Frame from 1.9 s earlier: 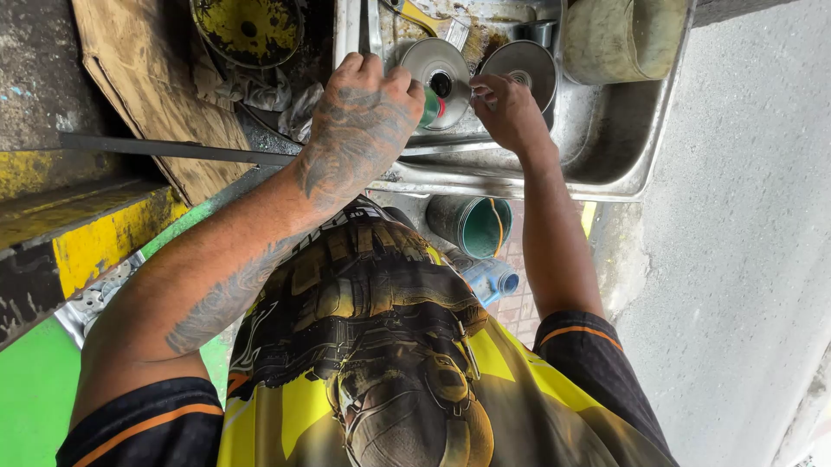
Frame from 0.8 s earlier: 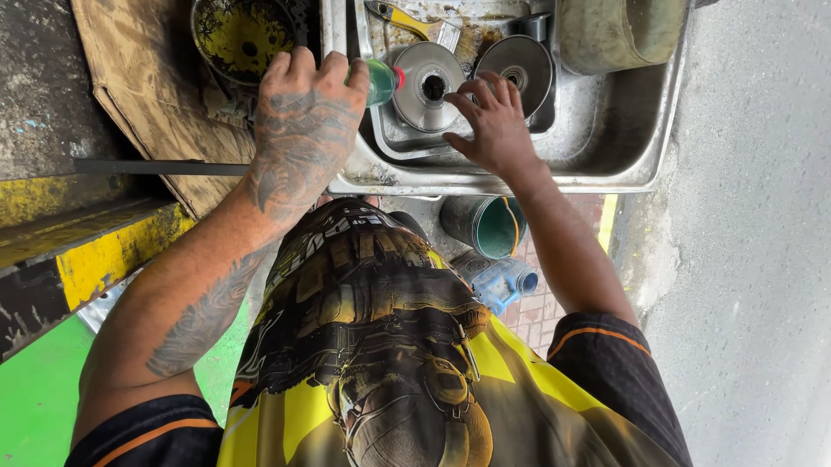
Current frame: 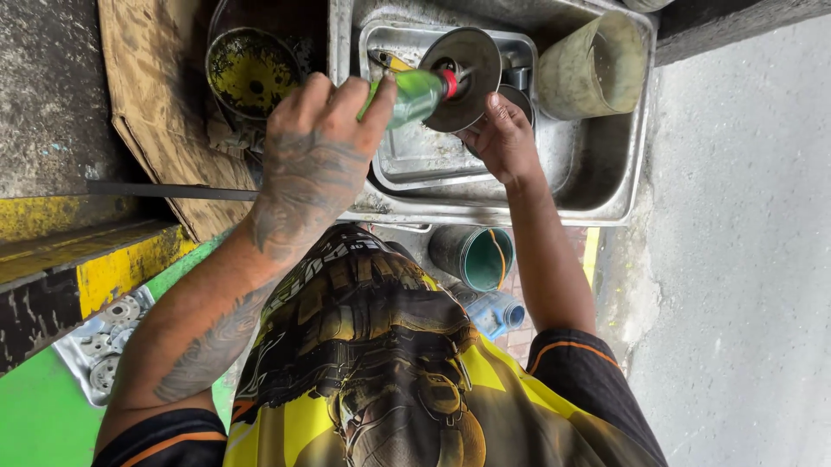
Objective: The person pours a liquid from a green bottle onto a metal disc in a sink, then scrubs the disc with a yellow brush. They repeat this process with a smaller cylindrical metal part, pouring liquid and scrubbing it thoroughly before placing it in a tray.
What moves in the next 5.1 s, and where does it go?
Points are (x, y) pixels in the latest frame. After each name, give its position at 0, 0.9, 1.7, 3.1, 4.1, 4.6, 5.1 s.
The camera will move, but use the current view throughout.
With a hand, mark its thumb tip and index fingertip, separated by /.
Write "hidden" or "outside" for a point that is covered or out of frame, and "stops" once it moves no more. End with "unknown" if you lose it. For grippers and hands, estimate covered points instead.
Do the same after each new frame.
green plastic bottle with red cap: (405, 97) (398, 100) (408, 98) (423, 97) (419, 104) (413, 99) (424, 111)
metal pulley disc with hub: (461, 79) (469, 71) (467, 69) (468, 80) (482, 78) stops
left hand: (367, 112)/(383, 78) (368, 112)/(383, 74) (372, 105)/(401, 78) (398, 95)/(408, 81) (381, 103)/(403, 85) (380, 90)/(399, 76) (381, 112)/(412, 84)
right hand: (491, 99)/(475, 100) (497, 97)/(480, 78) (482, 110)/(480, 62) (472, 111)/(472, 70) (514, 90)/(498, 77) stops

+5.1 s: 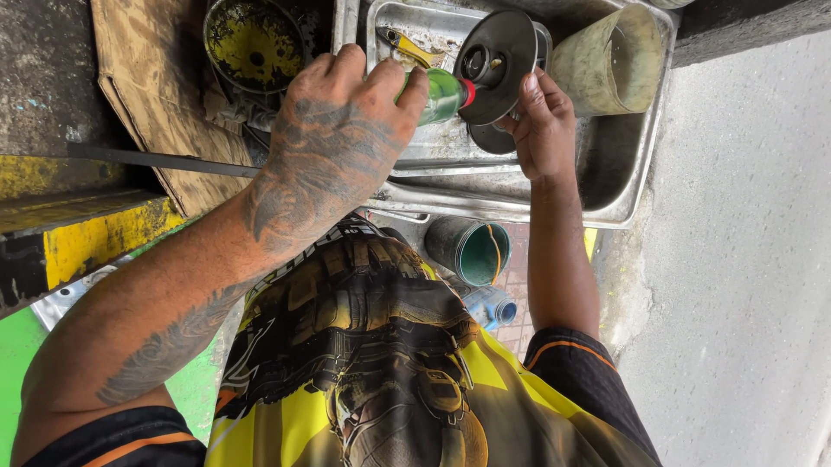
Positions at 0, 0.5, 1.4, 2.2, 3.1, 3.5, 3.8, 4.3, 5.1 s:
green plastic bottle with red cap: (431, 97) (435, 97) (434, 114) (427, 51) (397, 85) (418, 89) (427, 85) (404, 90) (414, 108)
metal pulley disc with hub: (495, 67) (488, 71) (483, 71) (476, 75) (491, 73) (491, 72) (491, 75) (501, 83) (506, 82)
left hand: (386, 95)/(421, 67) (393, 92)/(422, 71) (388, 109)/(426, 91) (388, 52)/(413, 18) (359, 92)/(376, 53) (384, 95)/(399, 65) (402, 87)/(416, 65) (372, 94)/(383, 64) (365, 115)/(396, 87)
right hand: (527, 79)/(511, 68) (532, 69)/(504, 67) (532, 75)/(506, 69) (523, 79)/(498, 78) (542, 80)/(523, 71) (538, 81)/(519, 81) (545, 83)/(529, 85) (557, 90)/(538, 75) (559, 90)/(548, 75)

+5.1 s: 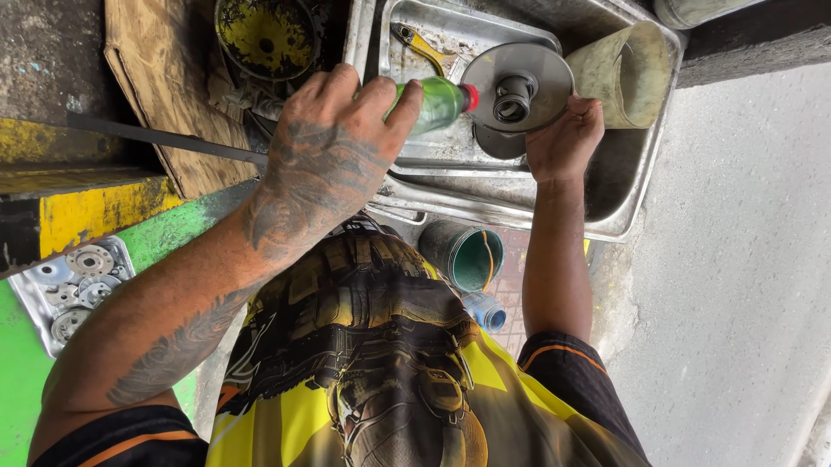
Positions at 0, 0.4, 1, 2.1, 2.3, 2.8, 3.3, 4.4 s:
green plastic bottle with red cap: (428, 105) (437, 106) (430, 96) (469, 129) (473, 122) (466, 118) (435, 98) (443, 129)
left hand: (380, 107)/(413, 82) (385, 108)/(425, 80) (391, 92)/(415, 71) (436, 119)/(450, 114) (444, 117)/(458, 106) (438, 112)/(454, 101) (399, 90)/(419, 81) (410, 133)/(430, 102)
right hand: (569, 100)/(560, 85) (571, 97)/(555, 72) (572, 97)/(554, 69) (573, 96)/(548, 69) (567, 96)/(555, 81) (567, 96)/(553, 74) (577, 97)/(565, 80) (577, 93)/(554, 59)

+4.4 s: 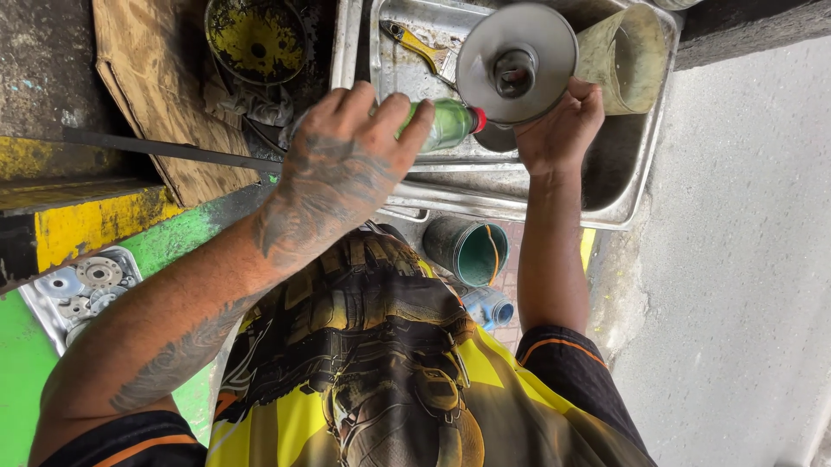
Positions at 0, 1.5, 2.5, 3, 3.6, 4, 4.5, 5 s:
green plastic bottle with red cap: (435, 125) (423, 90) (438, 89) (440, 76) (441, 96) (424, 95) (422, 72) (408, 78)
metal pulley disc with hub: (515, 66) (498, 77) (502, 78) (499, 75) (503, 68) (502, 70) (486, 80) (486, 76)
left hand: (402, 130)/(420, 98) (381, 93)/(409, 74) (397, 99)/(421, 69) (389, 79)/(423, 55) (386, 89)/(422, 73) (380, 95)/(412, 72) (366, 78)/(402, 46) (361, 78)/(396, 57)
right hand: (570, 81)/(545, 48) (535, 80)/(518, 71) (529, 85)/(525, 84) (517, 89)/(520, 80) (506, 83)/(517, 71) (518, 87)/(523, 73) (503, 122)/(506, 80) (505, 117)/(509, 78)

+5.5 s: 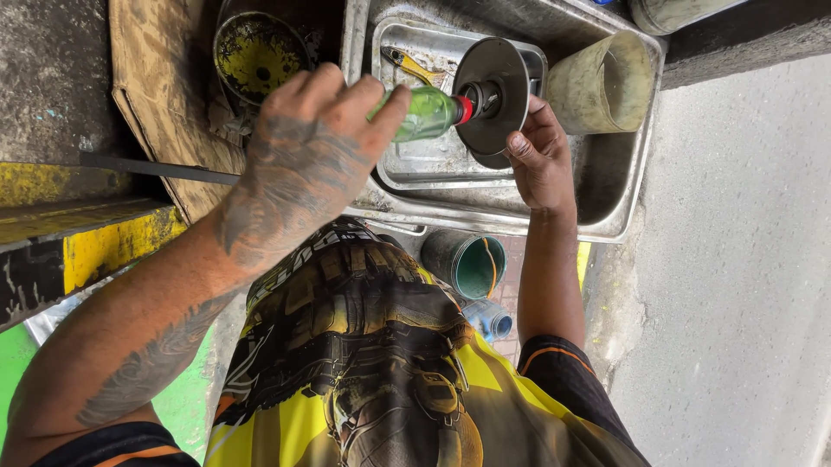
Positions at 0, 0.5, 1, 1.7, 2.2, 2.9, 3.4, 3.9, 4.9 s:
green plastic bottle with red cap: (418, 113) (409, 77) (399, 88) (407, 144) (417, 151) (392, 140) (431, 151) (459, 150) (493, 170)
metal pulley disc with hub: (491, 96) (483, 104) (488, 104) (499, 94) (495, 96) (497, 98) (486, 119) (481, 129) (495, 131)
left hand: (373, 115)/(401, 82) (348, 74)/(390, 54) (348, 88)/(383, 68) (363, 142)/(397, 117) (381, 162)/(399, 123) (366, 177)/(366, 112) (398, 183)/(420, 127) (424, 179)/(454, 132) (462, 176)/(483, 151)
right hand: (513, 136)/(512, 98) (517, 142)/(512, 116) (523, 145)/(518, 121) (525, 147)/(527, 110) (518, 154)/(521, 110) (472, 154)/(502, 144) (469, 157)/(487, 159) (451, 173)/(482, 179) (481, 162)/(488, 180)

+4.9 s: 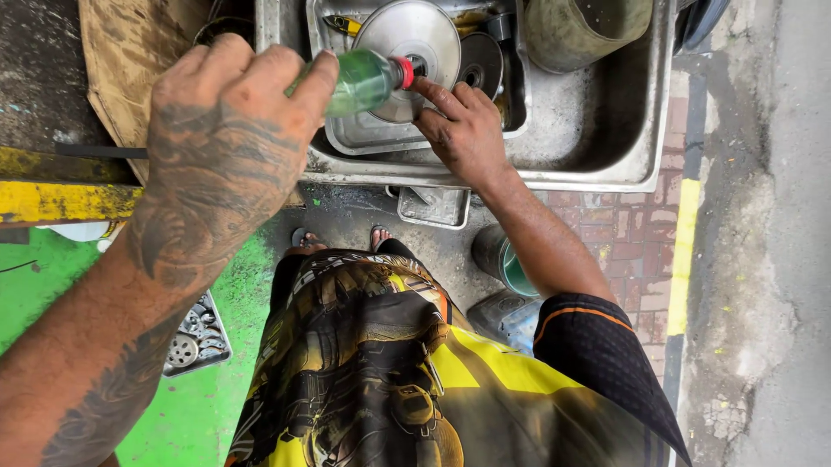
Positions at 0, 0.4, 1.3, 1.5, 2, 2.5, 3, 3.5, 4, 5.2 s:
green plastic bottle with red cap: (351, 82) (341, 113) (385, 80) (301, 62) (205, 309) outside outside outside outside (557, 126)
metal pulley disc with hub: (408, 60) (415, 58) (421, 66) (401, 75) (410, 80) (144, 356) (176, 325) (170, 324) (170, 324) hidden
rectangular steel wash tray: (392, 130) (392, 130) (392, 130) (392, 130) (392, 130) (392, 130) (392, 130) (392, 130) (392, 130) (400, 95)
left hand: (309, 91)/(327, 58) (299, 121)/(323, 88) (346, 85)/(365, 51) (298, 117)/(263, 52) (209, 342)/(201, 311) outside outside (283, 451)/(281, 466) outside (318, 72)/(335, 57)
right hand: (419, 105)/(432, 126) (425, 96)/(443, 119) (419, 116)/(436, 132) (411, 135)/(452, 130) (421, 6)/(433, 11) (176, 329)/(172, 331) (208, 320)/(195, 319) (219, 319)/(204, 316) (258, 315)/(258, 301) (565, 118)/(581, 100)

